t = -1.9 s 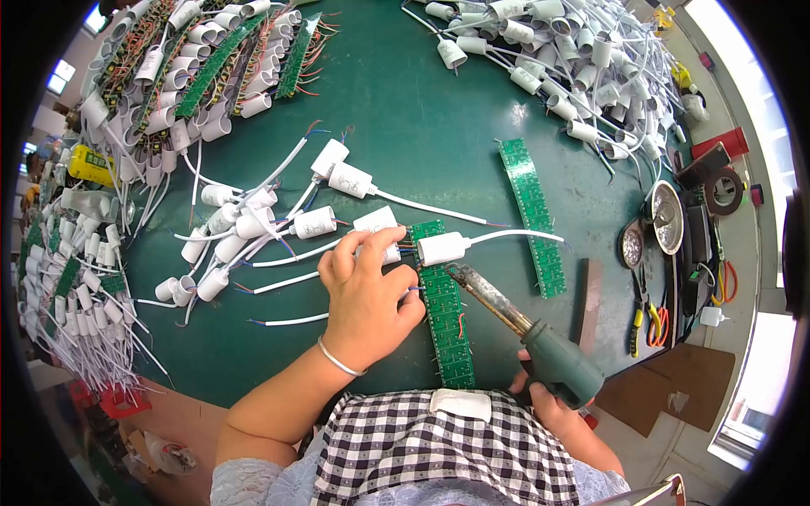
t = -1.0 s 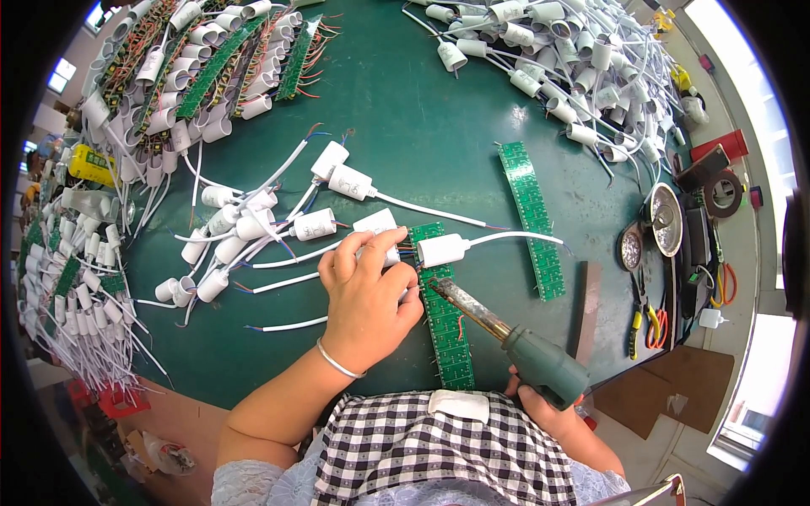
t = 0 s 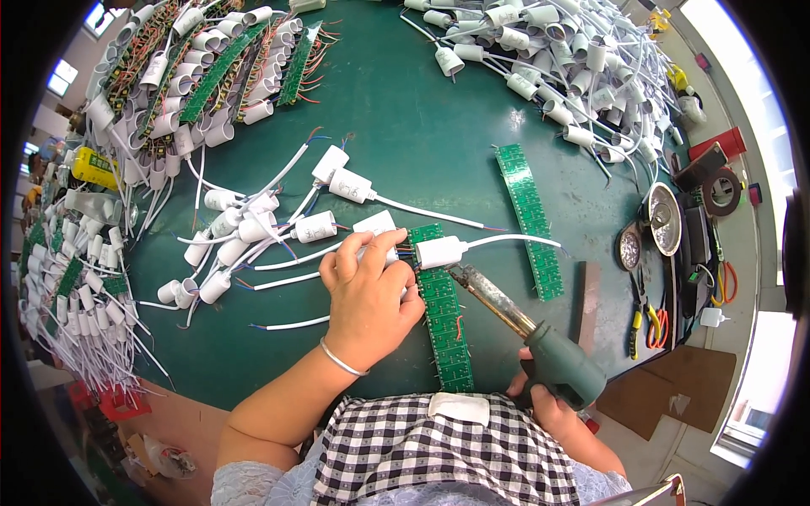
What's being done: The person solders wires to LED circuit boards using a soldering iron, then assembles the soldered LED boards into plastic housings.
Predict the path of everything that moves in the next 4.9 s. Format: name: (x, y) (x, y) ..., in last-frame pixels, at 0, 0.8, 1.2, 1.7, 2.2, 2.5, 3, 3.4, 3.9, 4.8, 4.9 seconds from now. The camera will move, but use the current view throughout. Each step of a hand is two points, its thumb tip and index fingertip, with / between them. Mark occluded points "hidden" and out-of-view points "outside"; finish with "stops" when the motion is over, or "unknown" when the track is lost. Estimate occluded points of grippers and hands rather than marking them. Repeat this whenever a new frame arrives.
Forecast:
green soldering gun: (552, 352) (588, 330) (593, 321) (596, 317) (590, 315) (591, 314) (591, 315) (591, 323) (531, 305) (523, 301) (499, 327)
white lamp holder with cable: hidden hidden hidden hidden hidden (217, 166) (238, 183) (263, 176) (417, 354) (432, 375) (438, 385)
left hand: (404, 291)/(402, 289) (376, 292)/(401, 273) (302, 224)/(319, 192) (203, 212)/(212, 160) (242, 217)/(236, 195) (143, 221)/(160, 211) (233, 188)/(223, 163) (275, 187)/(272, 144) (434, 357)/(432, 349) (448, 377)/(447, 375) (456, 386)/(452, 392)
right hand: (529, 389)/(522, 350) (568, 366)/(558, 336) (574, 358)/(560, 330) (578, 356)/(566, 329) (573, 354)/(558, 327) (571, 353)/(559, 325) (571, 356)/(559, 326) (570, 362)/(556, 332) (498, 358)/(495, 330) (474, 355)/(477, 333) (465, 370)/(465, 343)

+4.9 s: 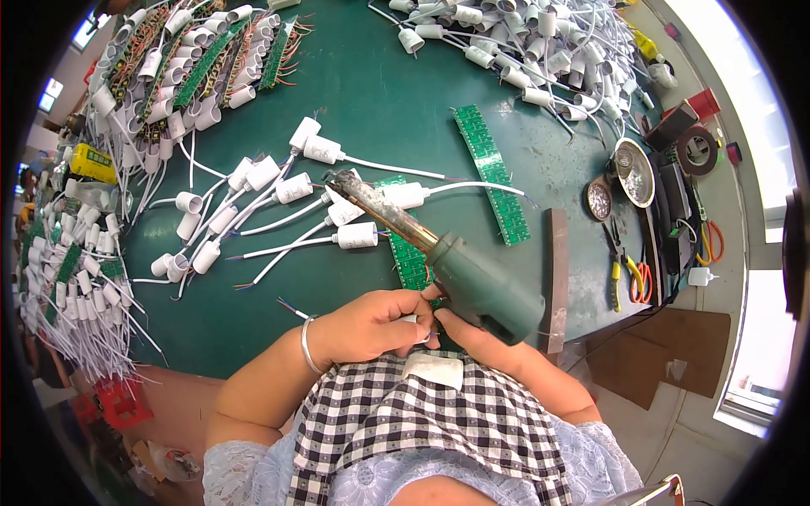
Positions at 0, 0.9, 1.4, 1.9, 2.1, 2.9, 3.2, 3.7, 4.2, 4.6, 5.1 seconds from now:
green soldering gun: (466, 268) (510, 223) (516, 234) (597, 253) (568, 305) (507, 323) (501, 321) (515, 324) (500, 294) (509, 304) (536, 299)
white lamp holder with cable: (357, 235) (357, 235) (357, 235) (381, 209) stops
white lamp holder with cable: (410, 328) (356, 292) (341, 293) (360, 254) (373, 260) (376, 258) (377, 258) (375, 260) (367, 252) (368, 258) (371, 261)
left hand: (427, 327)/(424, 335) (371, 293)/(370, 284) (355, 291)/(351, 284) (376, 246)/(371, 238) (383, 257)/(378, 254) (384, 259)/(381, 257) (384, 258)/(382, 255) (385, 258)/(379, 255) (379, 252)/(372, 249) (375, 262)/(373, 251) (381, 260)/(381, 248)
right hand: (436, 313)/(433, 284) (459, 285)/(484, 233) (461, 289)/(487, 237) (545, 298)/(565, 262) (530, 344)/(530, 308) (489, 363)/(495, 325) (488, 363)/(494, 326) (492, 358)/(491, 336) (487, 336)/(492, 316) (490, 340)/(493, 325) (514, 338)/(516, 296)

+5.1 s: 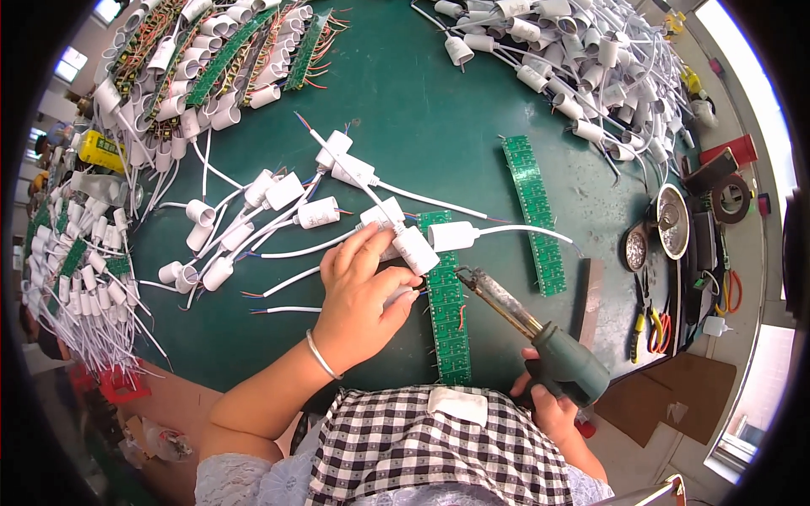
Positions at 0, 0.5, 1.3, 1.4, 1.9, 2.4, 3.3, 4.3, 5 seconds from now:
green soldering gun: (561, 352) (553, 353) (493, 299) (491, 302) (547, 307) (535, 371) (525, 369) (575, 338) (581, 341)
left hand: (407, 297)/(408, 284) (412, 307)/(414, 301) (412, 312)/(415, 305) (410, 311)/(411, 304) (412, 299)/(408, 298) (412, 297)/(408, 296) (413, 294)/(406, 293) (428, 293)/(421, 291) (430, 290)/(423, 284)
right hand: (534, 390)/(541, 345) (527, 393)/(532, 349) (468, 364)/(469, 273) (454, 364)/(468, 268) (503, 362)/(499, 300) (509, 401)/(513, 378) (506, 405)/(517, 369) (549, 377)/(550, 342) (547, 378)/(546, 344)

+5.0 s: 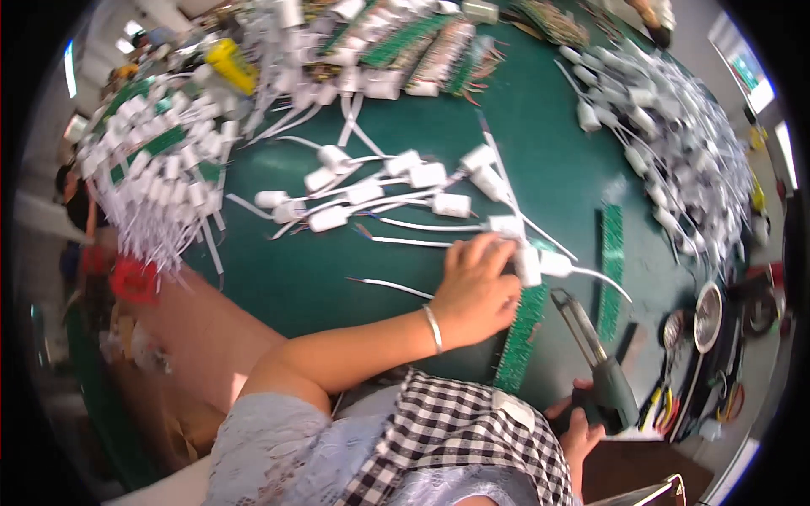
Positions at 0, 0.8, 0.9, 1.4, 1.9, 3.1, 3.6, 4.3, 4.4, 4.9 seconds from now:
green soldering gun: (610, 382) (558, 394) (557, 394) (666, 403) (715, 401) (650, 370) (656, 376) (622, 384) (604, 396) (578, 407)
white lamp holder with cable: hidden hidden (484, 303) (472, 288) (475, 283) (479, 308) (529, 286) stops
white lamp holder with cable: (334, 158) (334, 158) (334, 158) (334, 158) (334, 158) (334, 158) (334, 158) (460, 316) (470, 328) (472, 321)
right hand: (577, 405)/(579, 380) (537, 418)/(543, 400) (536, 419)/(542, 399) (632, 416)/(652, 395) (697, 402)/(708, 396) (619, 393)/(626, 369) (623, 400)/(632, 374) (590, 413)/(599, 383) (575, 423)/(589, 390) (549, 433)/(566, 398)

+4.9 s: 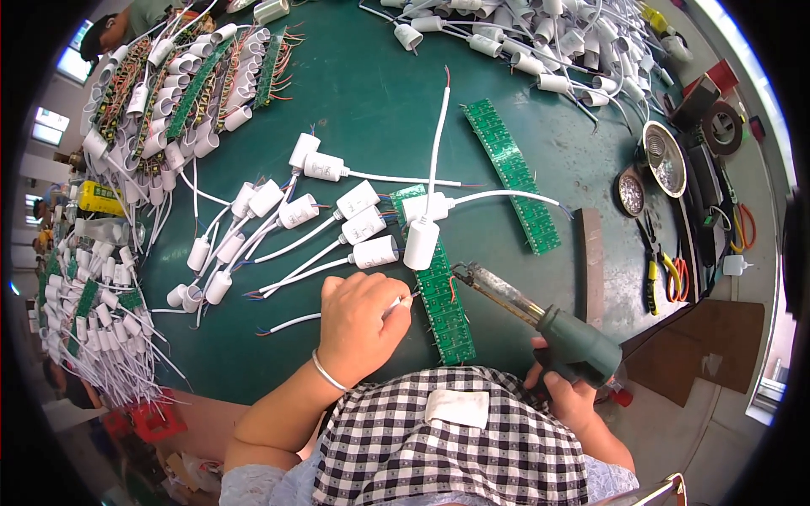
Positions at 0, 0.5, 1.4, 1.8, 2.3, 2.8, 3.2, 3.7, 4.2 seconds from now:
green soldering gun: (567, 336) (543, 358) (539, 356) (548, 346) (547, 347) (537, 353) (531, 359) (543, 360) (534, 354)
right hand: (545, 380)/(549, 332) (522, 393)/(519, 372) (522, 394)/(524, 367) (529, 387)/(528, 357) (531, 386)/(528, 359) (518, 393)/(517, 370) (517, 391)/(517, 367) (519, 393)/(518, 366) (516, 391)/(522, 358)

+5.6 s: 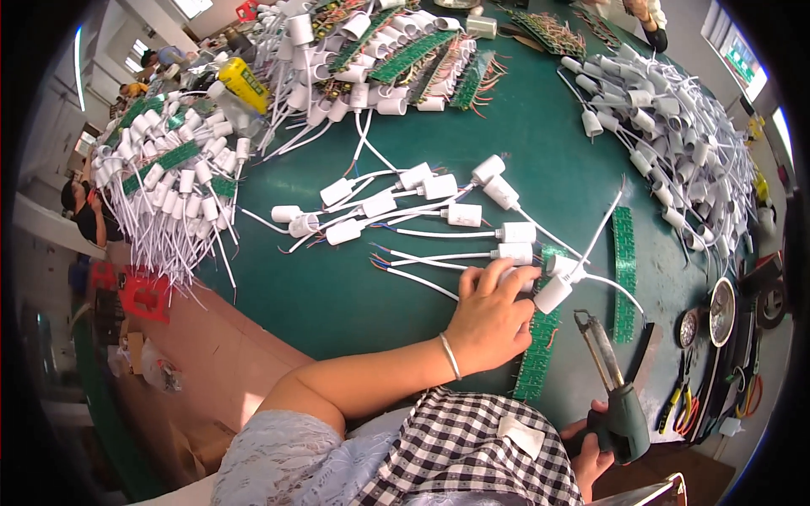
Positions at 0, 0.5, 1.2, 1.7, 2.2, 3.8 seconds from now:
green soldering gun: (625, 410) (631, 412) (639, 401) (598, 385) (561, 374) (560, 445)
white lamp holder with cable: (335, 192) (307, 185) (204, 163) (487, 379) (496, 392) hidden
left hand: (524, 325)/(518, 322) (341, 184)/(328, 171) (252, 163)/(268, 108) (502, 388)/(499, 382) (510, 406)/(511, 398) unknown
right hand: (591, 432)/(600, 405) (594, 437)/(603, 409) (597, 407)/(606, 378) (549, 418)/(556, 391) (513, 404)/(533, 383) (530, 456)/(544, 437)

